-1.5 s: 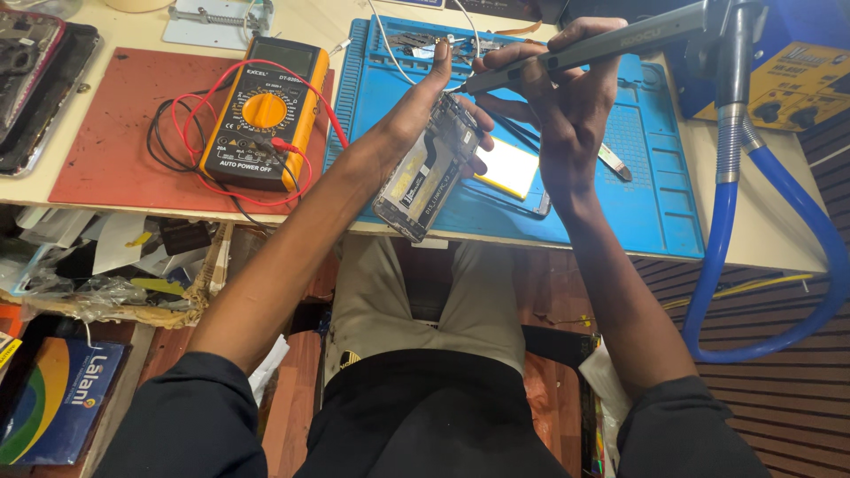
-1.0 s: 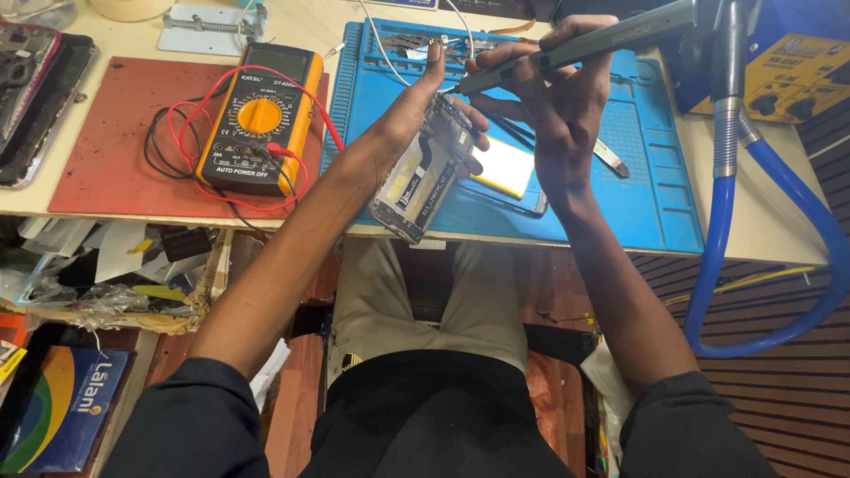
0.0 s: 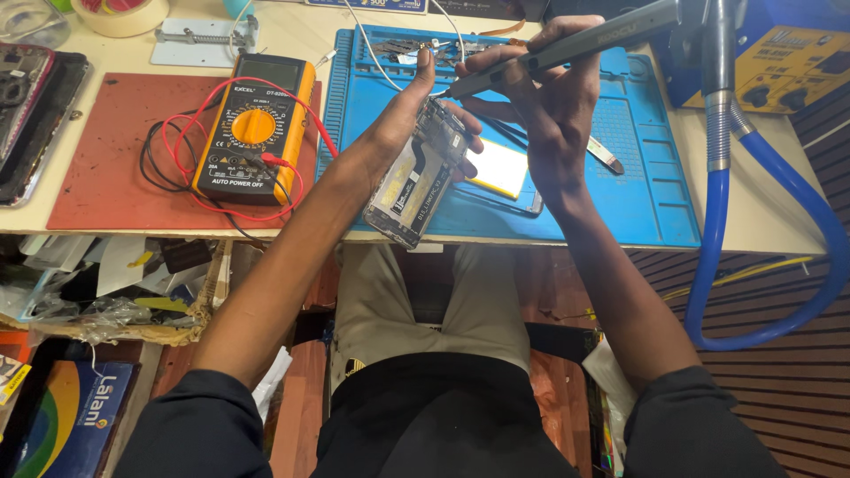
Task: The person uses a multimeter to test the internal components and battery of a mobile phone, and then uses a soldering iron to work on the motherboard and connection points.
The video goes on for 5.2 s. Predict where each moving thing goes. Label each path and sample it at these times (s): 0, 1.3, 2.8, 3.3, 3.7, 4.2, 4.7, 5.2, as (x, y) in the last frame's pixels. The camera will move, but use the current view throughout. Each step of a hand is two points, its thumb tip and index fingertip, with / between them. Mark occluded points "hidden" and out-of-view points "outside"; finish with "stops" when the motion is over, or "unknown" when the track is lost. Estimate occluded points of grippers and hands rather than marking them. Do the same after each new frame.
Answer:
opened phone body with exposed motherboard: (420, 174) (416, 172) (417, 168) (416, 169) (413, 169) (411, 170) (403, 155) (386, 144)
grey pen-shaped screwdriver: (563, 52) (567, 48) hidden hidden hidden (492, 126) stops
small metal bracket: hidden hidden (449, 113) hidden hidden hidden (470, 88) (473, 116)
left hand: (416, 50)/(471, 132) (418, 46)/(476, 129) (423, 53)/(469, 99) (419, 53)/(469, 102) (423, 55)/(470, 106) (420, 51)/(470, 106) (395, 31)/(448, 85) (382, 30)/(426, 69)
right hand: (510, 63)/(544, 44) (524, 60)/(557, 32) (489, 124)/(479, 97) (469, 125)/(461, 112) (467, 123)/(463, 110) (468, 131)/(467, 117) (507, 105)/(501, 98) (501, 128)/(492, 117)

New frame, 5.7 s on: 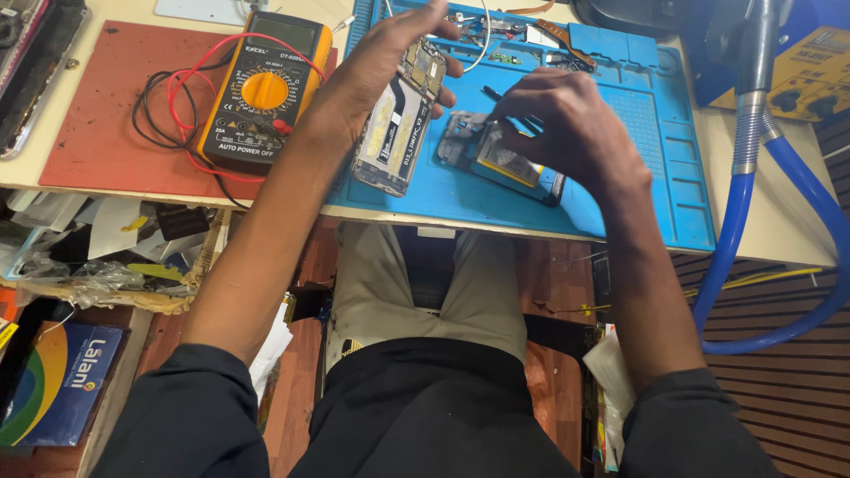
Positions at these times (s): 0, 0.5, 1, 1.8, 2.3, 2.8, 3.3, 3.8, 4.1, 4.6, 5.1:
opened phone body with exposed motherboard: (400, 118) (399, 123) (362, 108) (384, 129) (384, 127) (390, 131) (376, 118) (369, 107) (384, 114) (389, 127) (382, 133)
silver phone battery with yellow edges: (510, 157) (510, 157) (510, 157) (510, 157) (513, 160) (515, 155) (523, 156) (536, 130) (608, 54) (508, 110) (495, 125)
black plastic phone frame: (499, 158) (499, 158) (499, 158) (491, 157) (523, 118) (498, 122) (483, 110) (470, 76) (479, 93) (495, 126) (482, 127)
small metal bracket: (499, 95) (497, 95) (408, 137) hidden hidden hidden (417, 129) (417, 129) (417, 129) hidden hidden
left hand: (433, 6)/(453, 38) (468, 57)/(458, 54) (430, 19)/(426, 27) (466, 63)/(453, 78) (464, 59)/(451, 72) (463, 77)/(455, 61) (429, 68)/(440, 30) (407, 38)/(398, 14) (433, 54)/(435, 27) (454, 78)/(462, 34) (463, 83)/(460, 50)
right hand: (504, 134)/(496, 118) (524, 117)/(519, 104) (444, 144)/(434, 133) (493, 195)/(498, 115) (522, 145)/(538, 93) (501, 156)/(515, 92) (537, 136)/(527, 104) (542, 148)/(567, 77) (614, 68)/(656, 18) (506, 114)/(514, 91) (540, 104)/(531, 61)

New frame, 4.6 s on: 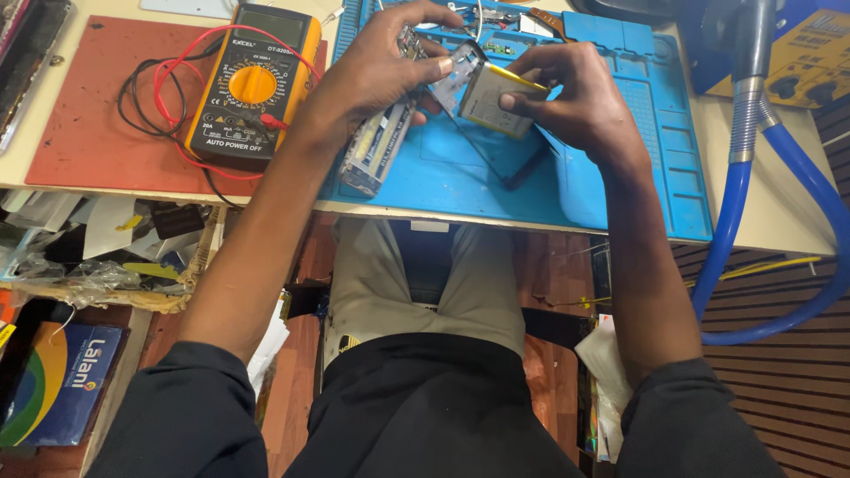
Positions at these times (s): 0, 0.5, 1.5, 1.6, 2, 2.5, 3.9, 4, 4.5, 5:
opened phone body with exposed motherboard: (382, 119) (376, 125) (385, 128) (383, 128) (381, 129) (384, 124) (408, 118) (412, 118) (440, 126) (459, 119)
silver phone battery with yellow edges: (502, 101) (490, 116) (529, 98) (561, 68) (561, 91) (506, 144) (498, 150) stops
black plastic phone frame: (489, 117) (474, 118) (485, 131) (482, 130) (510, 161) stops
left hand: (448, 69)/(455, 24) (457, 73)/(454, 40) (469, 71)/(437, 84) (467, 71)/(440, 88) (471, 72)/(441, 86) (472, 61)/(451, 72) (450, 3)/(474, 58) outside/(486, 60) outside/(503, 52) outside/(500, 52)
right hand: (501, 105)/(509, 82) (535, 94)/(525, 51) (530, 107)/(540, 57) (557, 74)/(576, 40) (565, 87)/(577, 56) (525, 121)/(512, 94) (570, 131)/(571, 87) (571, 130)/(571, 93) (564, 78)/(556, 64) (480, 89)/(493, 43)

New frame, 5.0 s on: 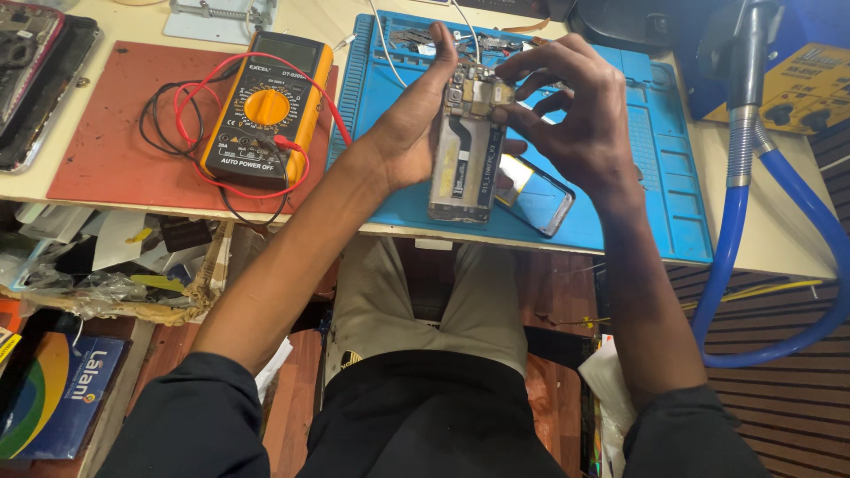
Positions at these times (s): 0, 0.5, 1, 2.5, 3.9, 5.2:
left hand: (431, 23)/(508, 82) (453, 46)/(504, 74) (453, 41)/(509, 71) (445, 40)/(521, 72) (433, 38)/(503, 67) (429, 37)/(496, 62)
right hand: (490, 116)/(503, 74) (474, 116)/(486, 96) (470, 115)/(479, 101) (473, 118)/(476, 98) (500, 128)/(504, 104) (495, 120)/(499, 108)

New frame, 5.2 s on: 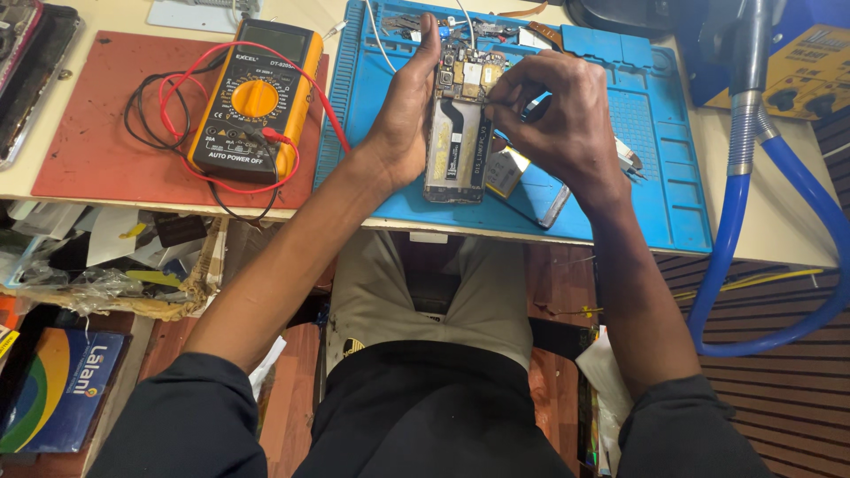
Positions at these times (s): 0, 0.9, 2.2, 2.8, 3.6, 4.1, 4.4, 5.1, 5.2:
left hand: (425, 23)/(495, 50) (426, 28)/(490, 56) (468, 52)/(484, 62) (474, 67)/(483, 68) (473, 66)/(483, 62) (467, 63)/(474, 62) stops
right hand: (494, 109)/(498, 97) (488, 105)/(488, 92) (484, 94)/(485, 90) (487, 98)/(483, 93) (492, 102)/(488, 99) (483, 104)/(485, 82) (480, 99)/(480, 84) (487, 105)/(487, 99) (488, 104)/(485, 100)

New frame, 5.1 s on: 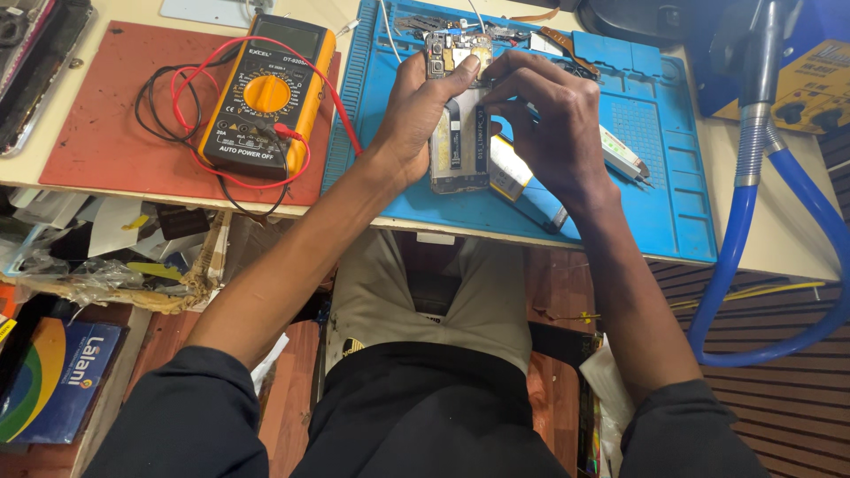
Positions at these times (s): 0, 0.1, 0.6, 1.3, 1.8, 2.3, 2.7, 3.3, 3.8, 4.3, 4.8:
opened phone body with exposed motherboard: (460, 116) (459, 116) (458, 116) (459, 120) (459, 116) (458, 119) (460, 123) (456, 126) (454, 133) stops
left hand: (470, 61)/(474, 60) (471, 60)/(477, 59) (472, 64)/(479, 60) (472, 66)/(481, 62) (471, 62)/(478, 61) (403, 14)/(473, 44) (369, 17)/(490, 48) (397, 23)/(490, 53) (401, 27)/(491, 64) (411, 35)/(487, 64) (418, 35)/(484, 65)
right hand: (492, 105)/(493, 99) (493, 104)/(491, 100) (495, 109)/(498, 105) (494, 114)/(505, 106) (489, 112)/(491, 92) (489, 114)/(491, 98) (492, 115)/(495, 94) (497, 120)/(495, 108) (490, 134)/(495, 121) (487, 128)/(485, 106) (485, 137)/(490, 123)

